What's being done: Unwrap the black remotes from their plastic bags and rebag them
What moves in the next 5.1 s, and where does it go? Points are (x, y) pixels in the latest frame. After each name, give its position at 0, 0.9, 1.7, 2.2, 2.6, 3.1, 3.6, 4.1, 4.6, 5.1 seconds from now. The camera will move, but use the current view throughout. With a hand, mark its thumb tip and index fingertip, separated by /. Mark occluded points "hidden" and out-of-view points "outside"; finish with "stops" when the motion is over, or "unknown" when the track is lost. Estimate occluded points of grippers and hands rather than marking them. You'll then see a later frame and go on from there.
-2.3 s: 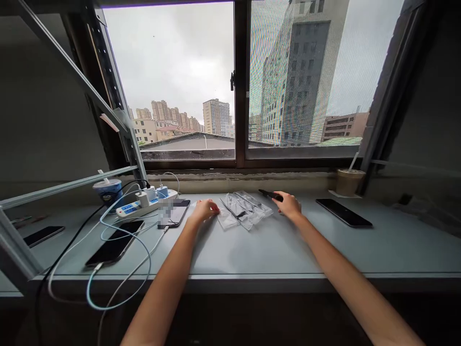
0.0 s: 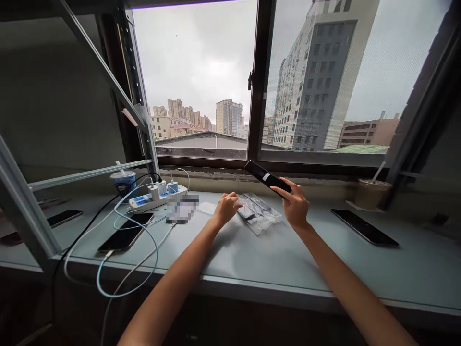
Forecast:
black remote control: (269, 179) (269, 194) (265, 189) (264, 185) (257, 188) (259, 188) (269, 190) (275, 187) (275, 183) (267, 188)
left hand: (242, 206)/(239, 208) (240, 211)/(237, 214) (239, 206)/(242, 211) (240, 201)/(239, 206) (239, 207)/(240, 202) (229, 207)/(237, 208) (237, 211)/(237, 211) (242, 213)/(243, 213) (242, 212)/(243, 214) (232, 203)/(237, 205)
right hand: (290, 193)/(272, 187) (285, 187)/(287, 187) (274, 192)/(275, 187) (271, 198)/(267, 192) (280, 202)/(260, 202) (282, 205)/(262, 199) (276, 197)/(275, 190) (280, 190)/(287, 187) (281, 186)/(287, 184) (276, 186)/(278, 184)

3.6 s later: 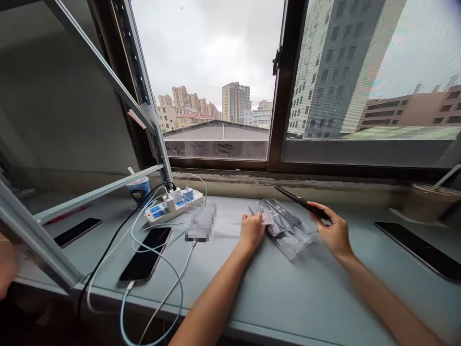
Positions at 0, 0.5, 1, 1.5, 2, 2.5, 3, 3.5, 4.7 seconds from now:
black remote control: (302, 203) (310, 199) (311, 196) (304, 204) (308, 220) (303, 206) (302, 204) (301, 199) (307, 199)
left hand: (261, 223)/(262, 223) (269, 227)/(269, 225) (268, 225)/(269, 226) (256, 215)/(261, 216) (255, 217)/(259, 220) (257, 219)/(259, 223) (259, 221)/(262, 222) (254, 211)/(259, 218) (265, 211)/(264, 215)
right hand: (313, 213)/(310, 204) (319, 206)/(325, 199) (323, 202)/(327, 197) (318, 204)/(318, 200) (335, 204)/(324, 202) (322, 210)/(319, 209) (312, 211)/(309, 208) (314, 204)/(306, 198) (330, 211)/(331, 201)

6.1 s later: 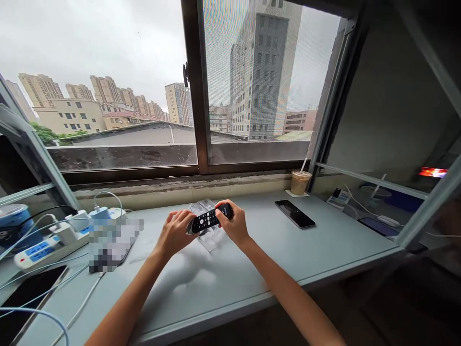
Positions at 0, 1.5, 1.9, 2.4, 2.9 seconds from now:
black remote control: (210, 218) (189, 224) (184, 235) (174, 238) (179, 226)
clear plastic bag: (209, 234) (209, 234) (202, 239) (205, 231) (205, 221)
left hand: (196, 228)/(196, 221) (195, 231)/(196, 218) (204, 239)/(206, 220) (206, 233)/(209, 221) (189, 231)/(195, 232)
right hand: (218, 211)/(216, 210) (210, 219)/(206, 211) (202, 230)/(209, 238) (204, 227)/(209, 232) (221, 208)/(218, 211)

